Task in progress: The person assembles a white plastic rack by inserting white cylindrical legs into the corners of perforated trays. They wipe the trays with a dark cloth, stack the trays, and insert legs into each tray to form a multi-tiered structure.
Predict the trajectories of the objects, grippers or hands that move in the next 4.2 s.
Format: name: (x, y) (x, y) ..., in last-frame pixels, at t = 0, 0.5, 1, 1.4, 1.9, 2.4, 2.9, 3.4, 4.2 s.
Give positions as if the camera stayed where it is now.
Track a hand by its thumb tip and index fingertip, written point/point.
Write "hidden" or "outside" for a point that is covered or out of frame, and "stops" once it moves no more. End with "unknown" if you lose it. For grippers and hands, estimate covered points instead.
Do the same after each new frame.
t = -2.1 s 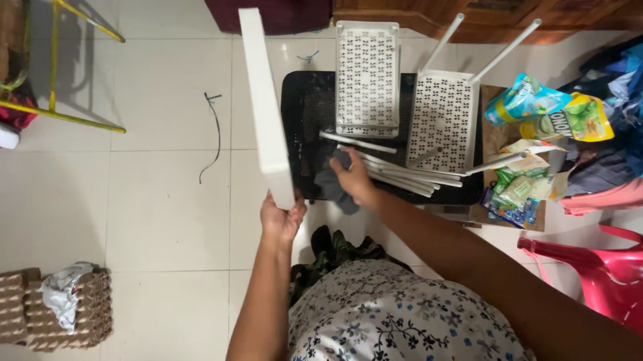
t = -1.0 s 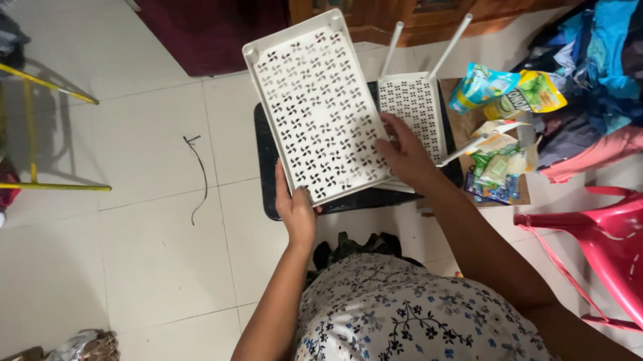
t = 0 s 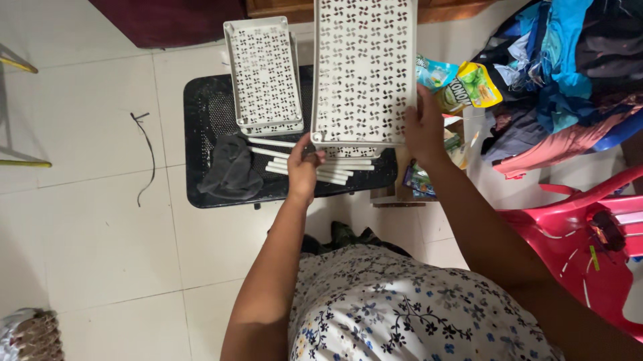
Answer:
left hand: (313, 156)/(311, 135) (296, 143)/(311, 136) (299, 144)/(312, 144) (309, 143)/(316, 142) (311, 144)/(319, 142) (307, 141)/(309, 133) (351, 142)/(344, 126) (367, 146)/(372, 138) (338, 169)/(342, 135)
right hand: (410, 108)/(414, 83) (403, 111)/(410, 84) (404, 114)/(410, 86) (406, 113)/(414, 87) (402, 116)/(411, 88) (394, 109)/(400, 85) (395, 106)/(400, 87) (395, 109)/(400, 90) (394, 139)/(393, 119)

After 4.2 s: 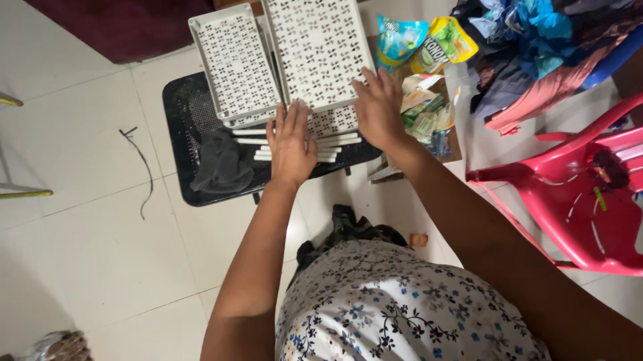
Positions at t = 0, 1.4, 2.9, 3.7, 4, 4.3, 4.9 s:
white perforated plastic tray: (316, 36) (287, 51) stops
white cylindrical plastic leg: hidden hidden (278, 185) (243, 242) (229, 205) (214, 164) (223, 158)
left hand: (309, 142)/(306, 107) (248, 197)/(244, 181) (266, 213)/(267, 210) (246, 238)/(251, 236) (230, 222)/(233, 217) (222, 209)/(230, 204) (209, 200)/(196, 181)
right hand: (358, 104)/(354, 84) (256, 175)/(250, 173) (283, 194)/(282, 192) (276, 249)/(275, 245) (259, 223)/(262, 220) (248, 175)/(253, 169) (252, 166)/(256, 164)

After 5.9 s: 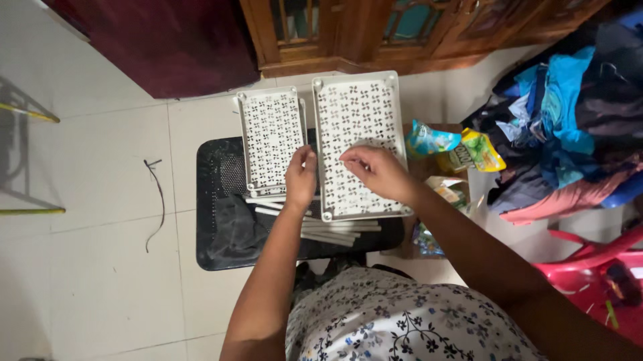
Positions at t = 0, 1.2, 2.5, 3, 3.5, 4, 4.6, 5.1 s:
white perforated plastic tray: (360, 141) (374, 138) (380, 148) (384, 142) stops
left hand: (312, 155)/(308, 148) (330, 114)/(331, 100) (382, 92)/(382, 77) (380, 102)/(389, 75) (402, 124)/(387, 98) (390, 128)/(375, 96) (359, 124)/(337, 96) (346, 130)/(322, 110)
right hand: (346, 166)/(341, 160) (343, 93)/(336, 95) (401, 89)/(396, 91) (399, 83)/(395, 87) (397, 80)/(391, 85) (397, 89)/(407, 69) (386, 103)/(401, 72) (345, 105)/(339, 78)

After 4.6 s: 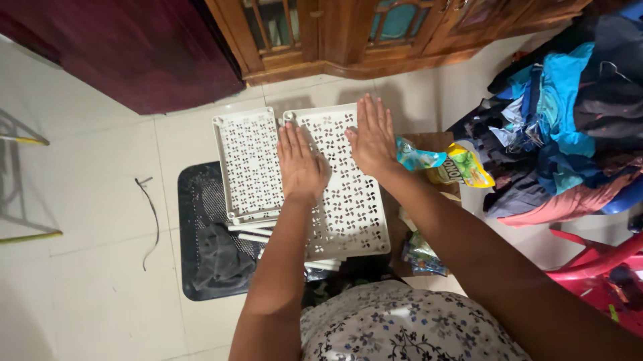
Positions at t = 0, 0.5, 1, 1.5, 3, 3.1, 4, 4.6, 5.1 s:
bunch of white plastic legs: (316, 264) (316, 264) (316, 264) (316, 264) (316, 264) (316, 264) (316, 264) (308, 260) (281, 266)
left hand: (319, 156)/(294, 128) (307, 160)/(282, 139) (306, 168)/(282, 149) (302, 207)/(284, 190) (221, 244)/(232, 238) (214, 246)/(226, 242) (214, 278)/(226, 275) (252, 276)/(269, 268) (250, 280)/(266, 273)
right hand: (347, 133)/(362, 100) (300, 139)/(294, 110) (315, 152)/(304, 125) (344, 198)/(339, 176) (242, 259)/(235, 255) (220, 273)/(214, 270) (293, 286)/(290, 271) (286, 268)/(282, 259) (271, 289)/(276, 279)

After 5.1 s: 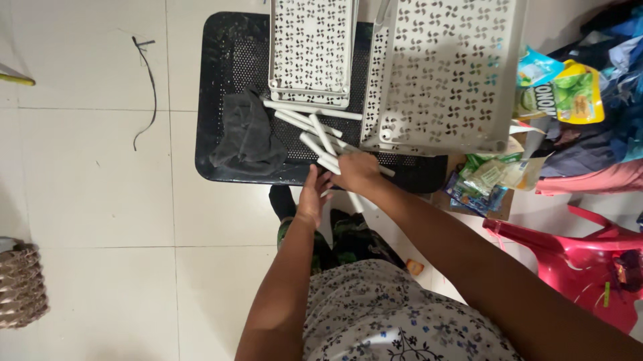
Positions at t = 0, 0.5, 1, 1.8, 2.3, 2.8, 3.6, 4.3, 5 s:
dark gray cloth: (247, 134) (247, 134) (247, 134) (260, 114) (246, 97) (296, 65) (274, 92) (249, 152) (245, 139)
bunch of white plastic legs: (340, 163) (324, 168) (285, 162) (225, 160) (247, 157) (257, 156) (230, 114) (209, 106) (179, 132)
left hand: (312, 167)/(324, 167) (317, 172)/(322, 172) (279, 203)/(275, 193) (221, 187)/(220, 187) (225, 199)/(225, 180) (235, 203)/(233, 181) (229, 172)/(221, 155) (179, 84)/(188, 88) (123, 103)/(124, 116)
right hand: (337, 180)/(343, 172) (311, 162)/(309, 164) (259, 120)/(261, 117) (250, 124)/(259, 116) (202, 80)/(238, 54) (269, 45)/(284, 40) (264, 53)/(259, 62) (178, 173)/(182, 115) (218, 174)/(226, 144)

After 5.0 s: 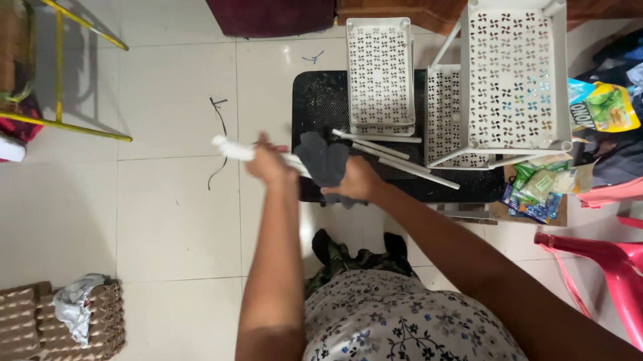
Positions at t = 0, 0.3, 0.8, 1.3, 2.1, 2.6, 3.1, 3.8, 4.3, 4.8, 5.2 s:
dark gray cloth: (325, 163) (335, 152) (342, 153) (348, 155) stops
bunch of white plastic legs: (276, 158) (243, 174) (338, 156) (461, 154) (495, 148) (493, 150) (497, 149) (489, 155) (436, 168) stops
white cylindrical plastic leg: hidden hidden (354, 166) (564, 91) outside outside outside outside stops
white cylindrical plastic leg: hidden hidden hidden hidden hidden hidden hidden (499, 141) (585, 85) (552, 87) (517, 96)
left hand: (260, 131)/(260, 141) (218, 152)/(219, 163) (308, 123)/(325, 133) (441, 109)/(453, 120) (490, 108)/(490, 111) (487, 109)/(489, 114) (495, 110)/(496, 114) (488, 107)/(493, 112) (455, 131)/(450, 131) (460, 141)/(463, 123) (459, 144)/(462, 127)
right hand: (323, 186)/(328, 161) (340, 183)/(343, 150) (352, 166)/(352, 151) (526, 119)/(523, 109) (613, 71)/(618, 93) (576, 99)/(583, 113) (574, 108)/(581, 110) (501, 150)/(496, 148) (562, 70)/(564, 103) (524, 81)/(533, 107) (490, 100)/(489, 118)

